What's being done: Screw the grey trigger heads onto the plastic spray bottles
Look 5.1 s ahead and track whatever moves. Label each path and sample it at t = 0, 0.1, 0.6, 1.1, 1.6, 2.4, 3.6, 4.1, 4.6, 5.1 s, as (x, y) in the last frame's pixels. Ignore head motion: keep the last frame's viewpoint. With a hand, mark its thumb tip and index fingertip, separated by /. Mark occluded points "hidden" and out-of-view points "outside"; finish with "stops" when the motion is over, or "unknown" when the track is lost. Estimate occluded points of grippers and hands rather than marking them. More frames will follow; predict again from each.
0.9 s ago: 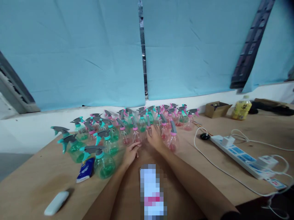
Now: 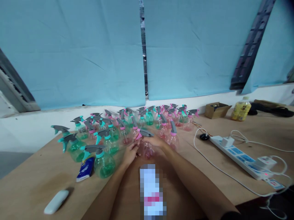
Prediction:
pink spray bottle with grey trigger: (147, 147) (147, 147) (147, 148) (148, 148) (148, 148) (150, 139) (147, 133) stops
pink spray bottle with grey trigger: (164, 129) (164, 129) (164, 129) (164, 129) (164, 129) (164, 129) (164, 129) (164, 125) (160, 127) (158, 131)
left hand: (139, 145)/(140, 141) (140, 145)/(141, 142) (140, 146)/(142, 145) (140, 147)/(142, 146) (140, 147)/(141, 148) stops
right hand: (142, 140)/(139, 140) (143, 141)/(140, 143) (143, 140)/(141, 143) (144, 140)/(141, 141) (144, 140)/(142, 140) (147, 134)/(149, 124) (148, 125)/(153, 117) (154, 122)/(157, 115) (152, 122)/(153, 119) (153, 122)/(154, 122)

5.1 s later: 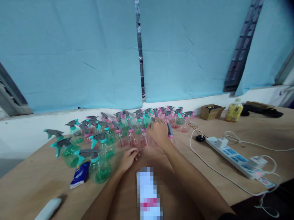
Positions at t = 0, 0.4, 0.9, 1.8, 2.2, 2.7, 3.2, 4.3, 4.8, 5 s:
pink spray bottle with grey trigger: (155, 134) (154, 136) (155, 137) (154, 137) (144, 146) (146, 147) (147, 150) (147, 149) (147, 149) (149, 147)
right hand: (150, 125)/(151, 125) (152, 127)/(150, 126) (150, 128)/(152, 129) (151, 126)/(153, 127) (137, 136)/(138, 138) (140, 138)/(137, 133) (143, 142)/(137, 140) stops

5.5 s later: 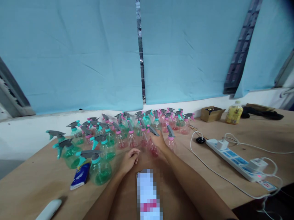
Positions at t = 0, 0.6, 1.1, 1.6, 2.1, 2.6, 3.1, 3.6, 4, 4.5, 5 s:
pink spray bottle with grey trigger: (154, 143) (157, 134) (156, 133) (155, 133) (156, 132) (157, 128) stops
pink spray bottle with grey trigger: (171, 143) (171, 143) (171, 143) (171, 143) (171, 143) (171, 143) (172, 143) (155, 146) (149, 148) stops
right hand: (150, 133)/(149, 135) (156, 128)/(159, 126) (153, 134)/(156, 127) (153, 134)/(155, 127) (150, 133)/(154, 126) (157, 118)/(156, 115) (171, 127)/(171, 123) (154, 137)/(152, 138) (144, 139)/(142, 137) (143, 141)/(139, 140) (145, 140)/(140, 140)

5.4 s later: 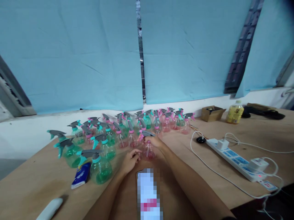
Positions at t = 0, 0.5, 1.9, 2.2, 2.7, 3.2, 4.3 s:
pink spray bottle with grey trigger: (148, 148) (149, 148) (170, 141) (173, 137) (169, 137) stops
left hand: (140, 153)/(142, 153) (137, 154)/(138, 157) (139, 154)/(141, 156) (139, 154)/(141, 155) (139, 153)/(141, 155) (140, 153)/(141, 155) (91, 179)/(89, 181)
right hand: (146, 140)/(141, 140) (145, 140)/(142, 141) (167, 135)/(166, 131) (171, 134)/(173, 125) (166, 136)/(171, 125) (160, 145)/(158, 135) (148, 157)/(145, 156)

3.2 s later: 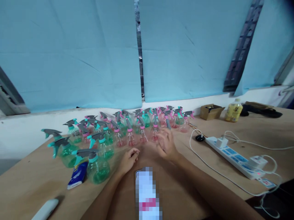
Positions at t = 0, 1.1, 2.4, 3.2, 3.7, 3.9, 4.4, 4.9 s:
green spray bottle with grey trigger: (98, 167) (98, 167) (146, 150) (146, 151) (146, 151) (146, 151) (146, 149) (144, 149)
left hand: (138, 152)/(140, 154) (86, 180)/(84, 183) (139, 154)/(140, 149) (131, 152)/(134, 152) (130, 151)/(132, 152) (130, 152)/(133, 152) (131, 152)/(133, 153) (132, 154)/(134, 154)
right hand: (159, 143)/(156, 134) (147, 156)/(144, 155) (140, 142)/(135, 140) (141, 142)/(136, 141) unknown

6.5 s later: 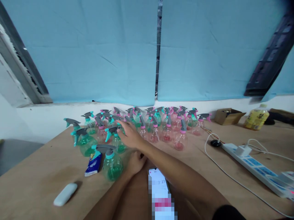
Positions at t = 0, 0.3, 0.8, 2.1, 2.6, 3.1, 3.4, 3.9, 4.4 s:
green spray bottle with grey trigger: (119, 140) (119, 139) (136, 127) (155, 148) (156, 148) (155, 148) (155, 147) (155, 148) (149, 139)
right hand: (118, 131)/(115, 122) (114, 137)/(114, 124) (139, 111)/(139, 113) (151, 139)/(147, 137) (153, 138)/(148, 137) (153, 138)/(148, 138) (153, 138)/(147, 137) (152, 136)/(150, 134) (150, 131)/(150, 131)

